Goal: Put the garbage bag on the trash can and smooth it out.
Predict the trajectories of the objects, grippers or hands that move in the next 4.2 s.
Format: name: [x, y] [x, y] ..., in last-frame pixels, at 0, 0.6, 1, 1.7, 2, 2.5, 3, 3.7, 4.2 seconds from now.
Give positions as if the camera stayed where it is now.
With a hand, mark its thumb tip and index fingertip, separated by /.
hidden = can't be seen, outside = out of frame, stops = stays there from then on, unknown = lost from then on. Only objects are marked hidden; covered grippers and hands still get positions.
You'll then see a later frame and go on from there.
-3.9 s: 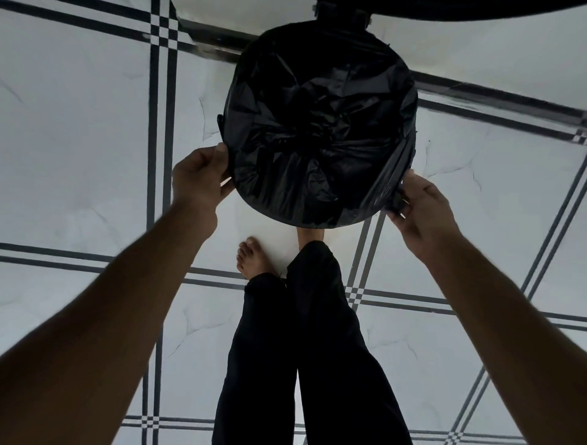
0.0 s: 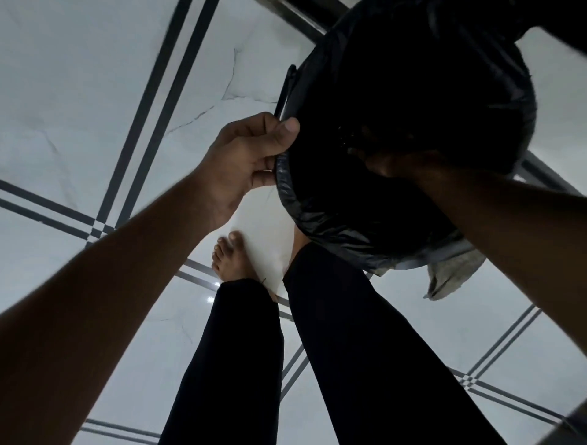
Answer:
black garbage bag: [404, 128] [400, 131] [394, 129] [395, 147] [392, 142] [395, 143] [395, 134] [400, 145] [394, 148]
left hand: [300, 124]/[286, 147] [307, 125]/[285, 147] [279, 121]/[274, 148] [383, 255]/[375, 270] [380, 262]/[372, 270] [379, 266]/[373, 278] [398, 241]/[371, 257] [393, 273]/[387, 285] [371, 263]/[371, 268]

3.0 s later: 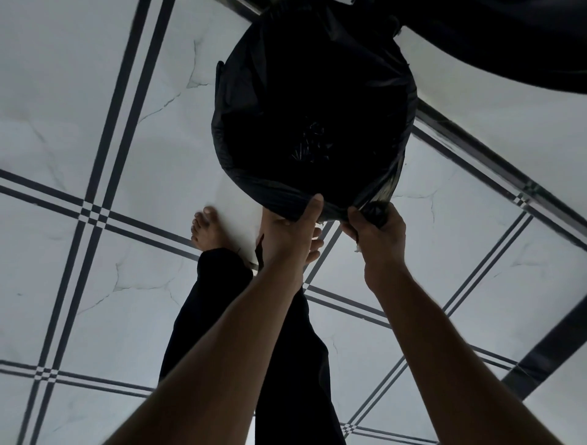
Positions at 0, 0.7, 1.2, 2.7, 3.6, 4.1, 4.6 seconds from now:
black garbage bag: [314, 112] [320, 121] [321, 125] [330, 116] [341, 111] [324, 128] [330, 114]
left hand: [317, 197]/[305, 214] [320, 225]/[316, 234] [308, 220]/[308, 224] [238, 108]/[231, 136] [242, 112]/[241, 143] [248, 113]/[236, 146] [239, 110]/[213, 145]
right hand: [352, 210]/[358, 206] [351, 226]/[355, 215] [345, 226]/[345, 219] [248, 136]/[234, 131] [270, 136]/[279, 100] [292, 99]/[284, 96] [301, 89]/[305, 88]

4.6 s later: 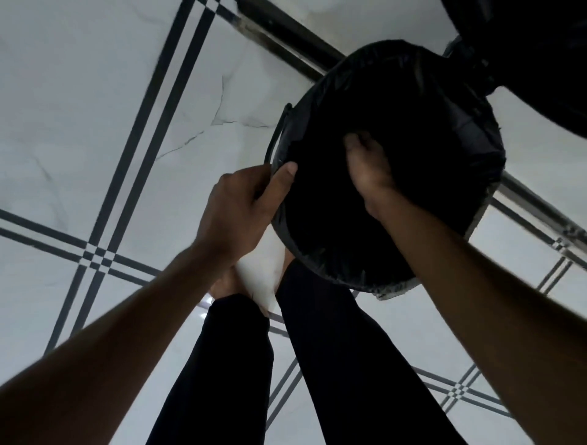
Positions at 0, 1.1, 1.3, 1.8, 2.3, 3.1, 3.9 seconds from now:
black garbage bag: [390, 165] [383, 161] [372, 163] [356, 163] [355, 158] [360, 165] [347, 164]
left hand: [290, 164]/[256, 204] [287, 160]/[269, 205] [279, 167]/[268, 211] [217, 221]/[271, 231] [232, 230]/[281, 236] [203, 180]/[245, 196] [200, 120]/[224, 138]
right hand: [348, 133]/[347, 131] [362, 204]/[368, 183] [350, 206]/[343, 195] [428, 255]/[419, 245] [456, 285]/[396, 258] [450, 238]/[434, 232] [459, 236]/[417, 235]

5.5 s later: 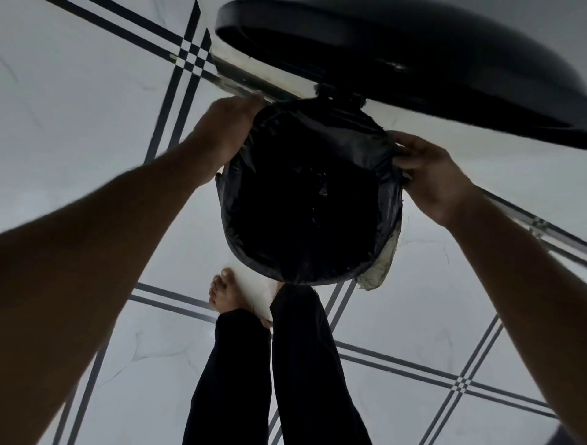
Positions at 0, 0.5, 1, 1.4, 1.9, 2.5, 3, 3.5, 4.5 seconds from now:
black round trash can lid: [404, 62] [404, 62] [404, 62] [404, 62] [404, 62] [404, 62] [404, 62] [404, 62] [317, 188]

